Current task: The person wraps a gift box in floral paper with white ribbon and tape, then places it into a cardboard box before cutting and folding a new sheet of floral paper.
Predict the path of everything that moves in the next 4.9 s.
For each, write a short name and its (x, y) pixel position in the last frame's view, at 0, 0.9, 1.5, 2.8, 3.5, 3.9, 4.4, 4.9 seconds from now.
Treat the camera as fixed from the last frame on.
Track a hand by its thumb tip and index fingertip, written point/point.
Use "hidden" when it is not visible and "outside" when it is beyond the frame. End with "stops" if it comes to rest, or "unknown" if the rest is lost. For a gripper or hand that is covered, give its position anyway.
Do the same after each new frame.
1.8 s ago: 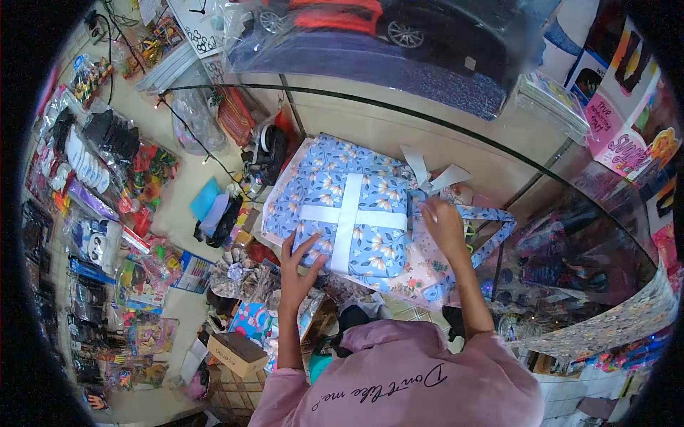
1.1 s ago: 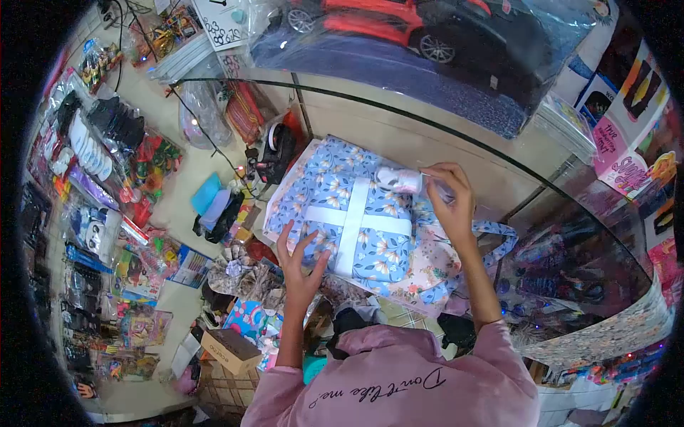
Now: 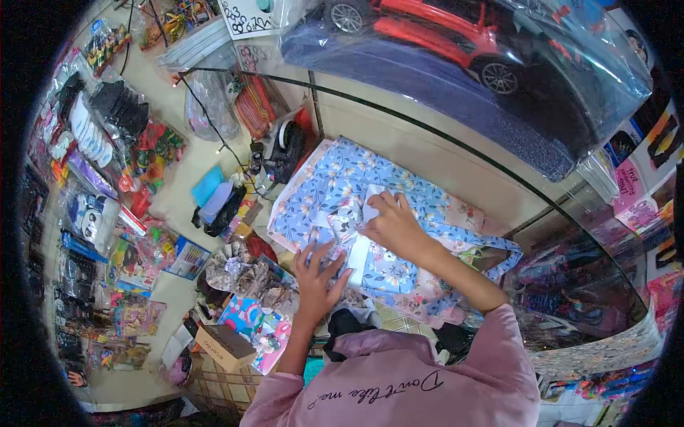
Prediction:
floral paper bow with white underside: (355, 223) (369, 230) stops
left hand: (345, 273)/(345, 257) (347, 273)/(345, 253) (283, 264)/(279, 247) (273, 178)/(260, 156) (256, 182)/(254, 154) (255, 182)/(255, 153) (256, 182)/(254, 153) (246, 180)/(252, 172)
right hand: (366, 234)/(372, 228) (354, 272)/(352, 248) (282, 269)/(279, 236) (279, 160)/(283, 163) (266, 183)/(270, 182) (271, 194)/(271, 192) (280, 194)/(280, 194) (257, 198)/(258, 196)

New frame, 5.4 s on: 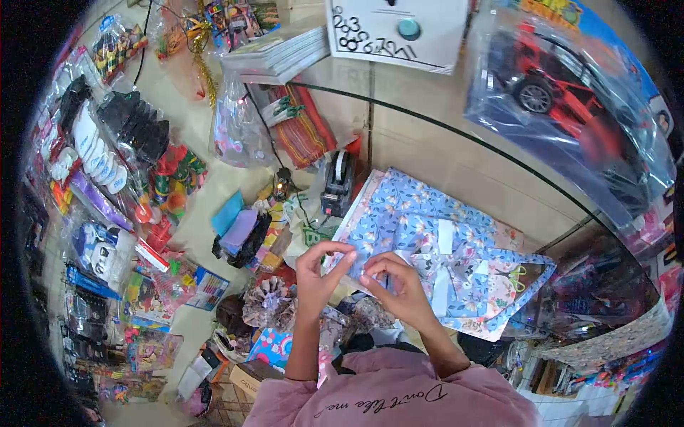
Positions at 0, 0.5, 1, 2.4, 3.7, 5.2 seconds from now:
piece of clear tape: (357, 266) (428, 287) (483, 301) (484, 312) (500, 311) (484, 307)
left hand: (352, 257)/(350, 249) (428, 269)/(423, 261) (479, 292)/(476, 284) (467, 308)/(473, 299) (475, 326)/(496, 314) (480, 310)/(479, 304)
right hand: (364, 283)/(365, 277) (440, 319)/(426, 303) (487, 321)/(492, 317) (498, 330)/(498, 325) (513, 320)/(511, 305) (492, 315)/(488, 284)

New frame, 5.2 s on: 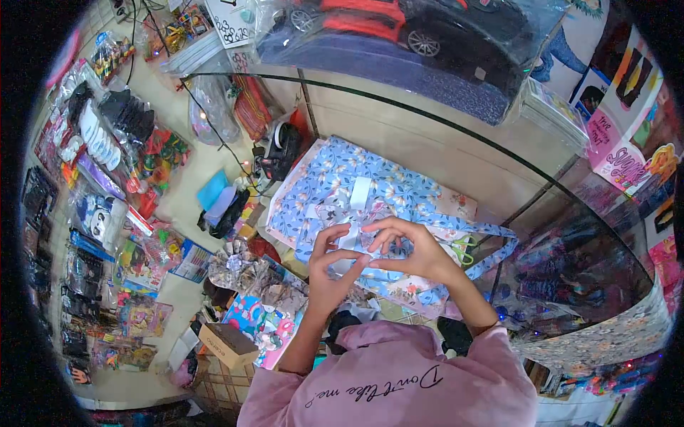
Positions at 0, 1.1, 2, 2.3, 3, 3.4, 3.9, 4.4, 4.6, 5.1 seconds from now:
floral paper bow with white underside: (357, 217) (357, 217) (366, 211) (366, 211) (363, 234) (366, 238) (368, 236) stops
piece of clear tape: (367, 258) (366, 257) (394, 222) (398, 214) (390, 233) (373, 243) hidden hidden hidden hidden
left hand: (366, 262)/(363, 255) (358, 258)/(360, 252) (355, 225)/(365, 193) (351, 223)/(362, 194) (356, 250)/(356, 250) (360, 251)/(365, 254) (360, 250)/(368, 251) stops
right hand: (375, 269)/(366, 231) (376, 268)/(375, 253) (396, 230)/(396, 223) (401, 220)/(401, 214) (396, 240)/(393, 231) (382, 251)/(378, 240) (383, 251)/(380, 240) (385, 251)/(382, 242) (385, 251)/(381, 242) (385, 244)/(382, 236)

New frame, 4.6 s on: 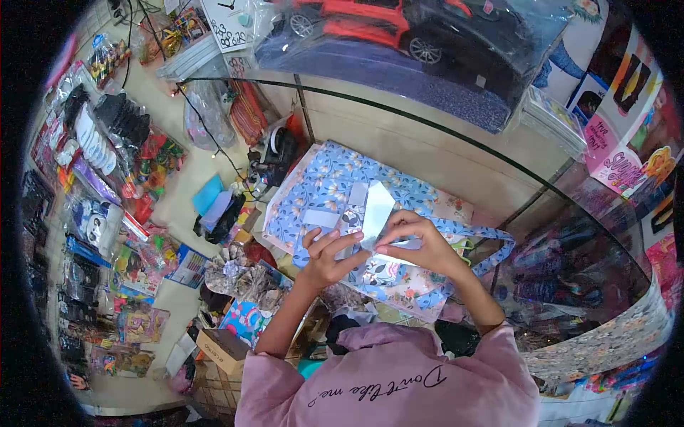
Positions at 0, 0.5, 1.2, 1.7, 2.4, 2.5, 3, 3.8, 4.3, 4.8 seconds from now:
left hand: (362, 255)/(367, 256) (362, 252)/(369, 254) (367, 254)/(376, 253) (367, 254)/(376, 256) (370, 252)/(379, 254) (370, 252)/(379, 254) (366, 249)/(373, 255) (368, 258)/(379, 261) (362, 259)/(382, 257) (350, 251)/(365, 231)
right hand: (384, 257)/(379, 248) (383, 250)/(381, 242) (388, 250)/(385, 242) (387, 248)/(387, 241) (388, 246)/(388, 239) (389, 248)/(388, 240) (386, 252)/(383, 245) (389, 262)/(388, 255) (406, 233)/(403, 231) (384, 243)/(387, 237)

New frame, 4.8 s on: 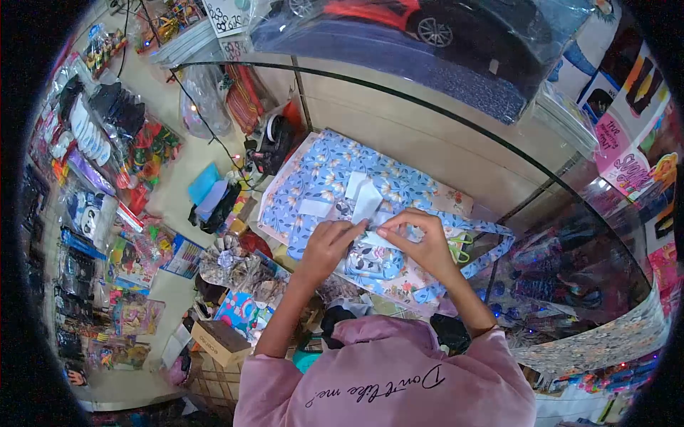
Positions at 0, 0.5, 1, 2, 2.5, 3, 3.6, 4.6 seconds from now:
left hand: (347, 244)/(363, 223) (341, 220)/(342, 223) (341, 235)/(345, 218) (347, 228)/(348, 218) (346, 225)/(345, 217) (349, 228)/(349, 218) (347, 231)/(347, 223) (339, 248)/(354, 235)
right hand: (383, 236)/(386, 230) (370, 232)/(372, 228) (364, 232)/(368, 225) (362, 238)/(360, 230) (368, 241)/(364, 226) (370, 239)/(368, 230) (369, 241)/(365, 234) (364, 243)/(369, 240)

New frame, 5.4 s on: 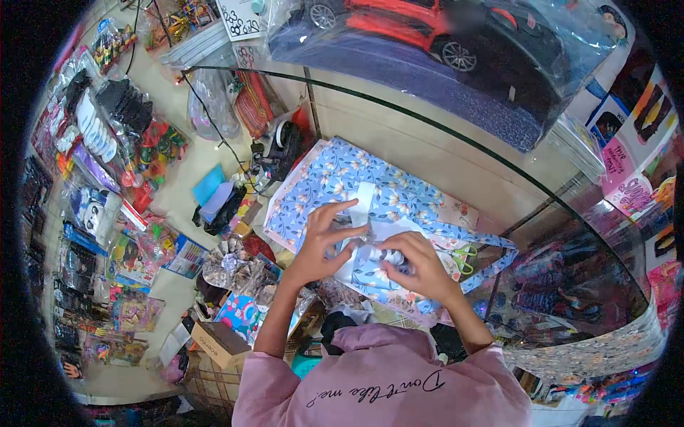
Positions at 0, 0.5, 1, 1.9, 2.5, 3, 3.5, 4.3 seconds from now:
floral paper bow with white underside: (370, 239) (361, 224) (357, 214) (356, 219) (360, 222) (361, 222) (360, 222) (350, 220)
left hand: (351, 247)/(367, 231) (331, 245)/(339, 229) (313, 231)/(293, 193) (333, 239)/(337, 225) (352, 238)/(354, 224) (352, 237)/(354, 223) (355, 238)/(353, 226) (307, 230)/(313, 220)
right hand: (386, 266)/(382, 247) (400, 217)/(396, 208) (403, 209)/(392, 201) (389, 213)/(388, 205) (387, 215)/(386, 207) (389, 217)/(388, 208) (392, 212)/(391, 200) (359, 244)/(366, 233)

